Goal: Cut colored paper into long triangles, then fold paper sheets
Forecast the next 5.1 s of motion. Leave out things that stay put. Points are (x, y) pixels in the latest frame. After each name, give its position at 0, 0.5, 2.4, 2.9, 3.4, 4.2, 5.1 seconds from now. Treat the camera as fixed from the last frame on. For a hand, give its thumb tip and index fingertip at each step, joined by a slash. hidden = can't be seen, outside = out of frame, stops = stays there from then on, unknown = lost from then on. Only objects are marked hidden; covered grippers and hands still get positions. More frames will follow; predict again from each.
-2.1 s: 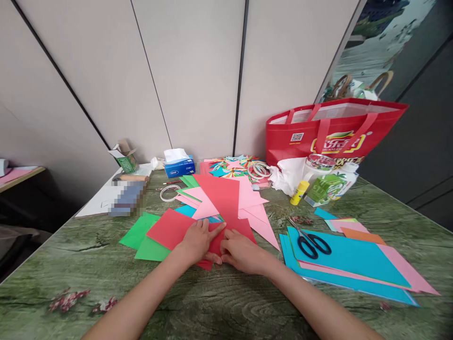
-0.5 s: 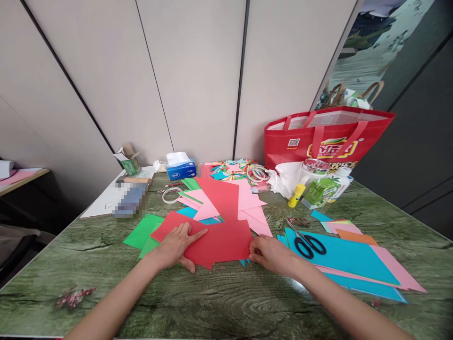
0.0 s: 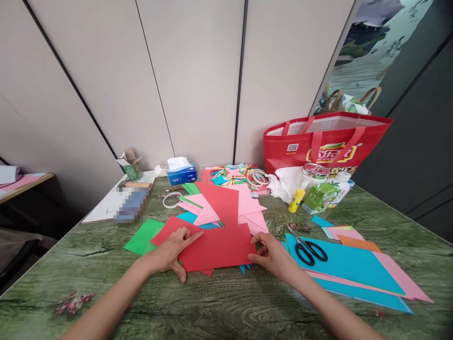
red folded paper sheet: (218, 247) (225, 232) (191, 240) stops
red paper sheet with diagonal crease: (222, 201) (222, 201) (227, 192) (215, 191) (199, 218) (212, 230) (213, 214)
left hand: (189, 283)/(203, 232) (188, 281)/(191, 228) (212, 293)/(228, 284) (187, 200)/(179, 192) (189, 204)/(191, 197) (196, 223)/(197, 213) (191, 220)/(199, 217)
right hand: (251, 255)/(252, 247) (258, 229)/(253, 231) (242, 213)/(238, 199) (240, 214)/(240, 206) (229, 231)/(230, 224) (237, 220)/(229, 223) (243, 220)/(242, 218)

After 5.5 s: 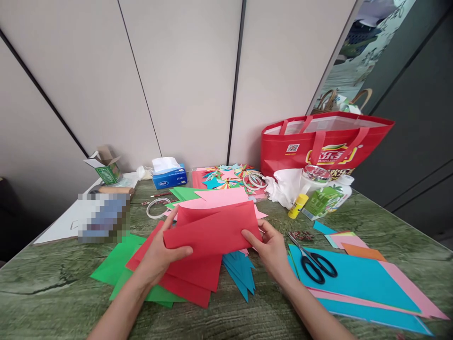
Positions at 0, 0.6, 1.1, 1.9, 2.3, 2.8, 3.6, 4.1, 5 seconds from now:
red paper sheet with diagonal crease: (212, 232) (215, 244) (213, 244) (214, 244) (215, 244) (215, 244) (215, 243) (216, 244) (212, 270)
left hand: (190, 244)/(177, 208) (193, 236)/(189, 224) (186, 229)/(183, 222) (182, 227)/(183, 220) (184, 227)/(184, 219) (183, 227)/(183, 220) (183, 228)/(183, 221) (182, 229)/(183, 220) (178, 255)/(177, 258)
right hand: (245, 231)/(247, 225) (246, 232)/(250, 218) (246, 232)/(251, 220) (246, 231)/(252, 221) (248, 229)/(253, 220) (249, 229)/(253, 221) (255, 223)/(253, 221) (255, 223)/(254, 219) (241, 244)/(241, 246)

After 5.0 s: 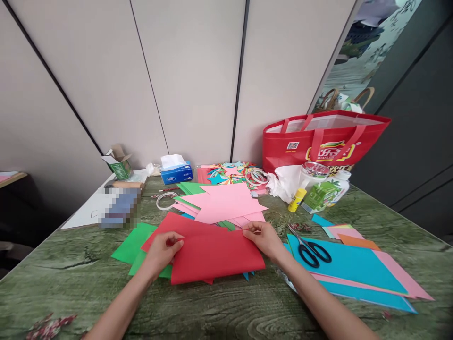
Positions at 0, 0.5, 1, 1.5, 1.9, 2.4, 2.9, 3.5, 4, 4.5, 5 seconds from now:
left hand: (186, 239)/(185, 241) (182, 247)/(190, 246) (199, 253)/(214, 245) (215, 260)/(215, 252) (217, 285)/(217, 247) (215, 293)/(216, 246) (230, 280)/(217, 246) (200, 298)/(214, 252) (185, 303)/(208, 257) (186, 305)/(202, 253) (178, 245)/(157, 208)
right hand: (242, 231)/(243, 233) (243, 236)/(241, 232) (242, 236)/(238, 233) (225, 255)/(224, 250) (219, 276)/(218, 280) (241, 274)/(240, 277) (256, 272)/(256, 275) (226, 286)/(227, 287) (268, 279)/(265, 288) (243, 252)/(247, 242) (247, 236)/(240, 230)

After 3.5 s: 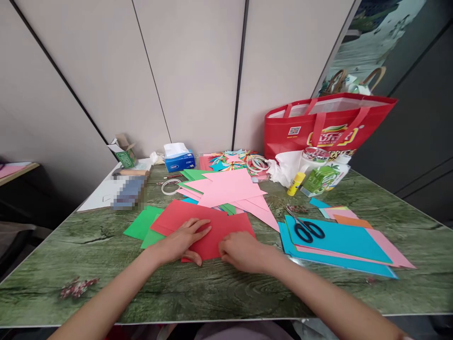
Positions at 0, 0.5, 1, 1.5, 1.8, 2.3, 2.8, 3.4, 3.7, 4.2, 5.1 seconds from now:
red paper sheet with diagonal crease: (218, 236) (218, 236) (216, 233) (217, 221) (214, 208) (218, 213) (218, 214) (218, 215) (216, 209) (219, 203) (217, 199)
left hand: (204, 265)/(215, 229) (191, 269)/(210, 233) (191, 271)/(205, 229) (182, 221)/(162, 189) (193, 203)/(195, 202) (195, 205)/(195, 210) (195, 207)/(195, 210) (192, 207)/(194, 211) (190, 208)/(194, 206) (186, 218)/(195, 208) (183, 215)/(192, 207)
right hand: (226, 256)/(227, 257) (264, 251)/(261, 258) (242, 228)/(246, 221) (245, 212)/(239, 209) (243, 205)/(238, 196) (243, 204)/(240, 206) (244, 205)/(241, 206) (244, 206)/(243, 202) (247, 206)/(249, 204) (251, 206)/(254, 212) (255, 202)/(262, 206)

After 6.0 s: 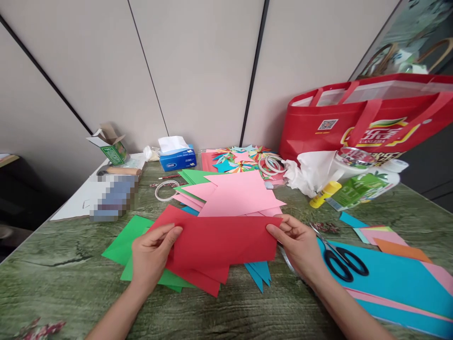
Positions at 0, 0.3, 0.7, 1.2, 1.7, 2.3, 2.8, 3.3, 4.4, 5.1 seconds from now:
red paper sheet with diagonal crease: (225, 241) (227, 243) (227, 243) (227, 230) (236, 285) (232, 286) (229, 281) (230, 280) (215, 218) (196, 234)
left hand: (180, 230)/(179, 227) (183, 229)/(185, 230) (184, 230)/(187, 230) (180, 232)/(186, 232) (178, 304)/(198, 310) (205, 301)/(209, 297) (207, 279)/(222, 260) (211, 276)/(205, 249) (130, 236)/(128, 230) (206, 263)/(209, 243)
right hand: (270, 226)/(269, 221) (269, 227)/(266, 219) (268, 226)/(266, 219) (273, 229)/(275, 226) (290, 307)/(283, 320) (256, 284)/(249, 272) (247, 275)/(223, 257) (250, 275)/(224, 255) (235, 232)/(231, 229) (247, 220)/(239, 214)

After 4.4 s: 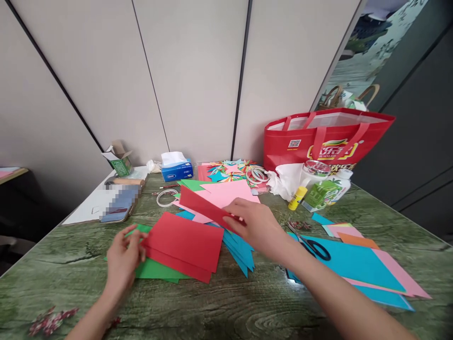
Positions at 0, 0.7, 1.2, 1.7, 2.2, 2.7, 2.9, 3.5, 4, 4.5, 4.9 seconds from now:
red paper sheet with diagonal crease: (207, 208) (193, 229) (173, 216) stops
pink paper sheet with diagonal crease: (230, 193) (225, 201) (210, 224) (214, 229) (207, 221) (220, 213) (213, 220) (213, 216) (208, 225) (208, 233) (211, 221)
left hand: (142, 229)/(139, 225) (201, 254)/(204, 239) (176, 204)/(200, 214) (195, 223)/(196, 217) (197, 230)/(194, 227) (203, 238)/(203, 223) (194, 227)/(198, 212) (187, 225)/(191, 218) (187, 226)/(190, 220) (188, 230)/(192, 224) (187, 224)/(193, 212)
right hand: (223, 220)/(220, 221) (236, 219)/(230, 215) (241, 211)/(227, 203) (236, 227)/(226, 213) (214, 267)/(227, 216) (234, 224)/(233, 212) (229, 234)/(230, 213) (239, 229)/(235, 226) (242, 227)/(237, 203) (236, 242)/(231, 223) (237, 227)/(240, 234)

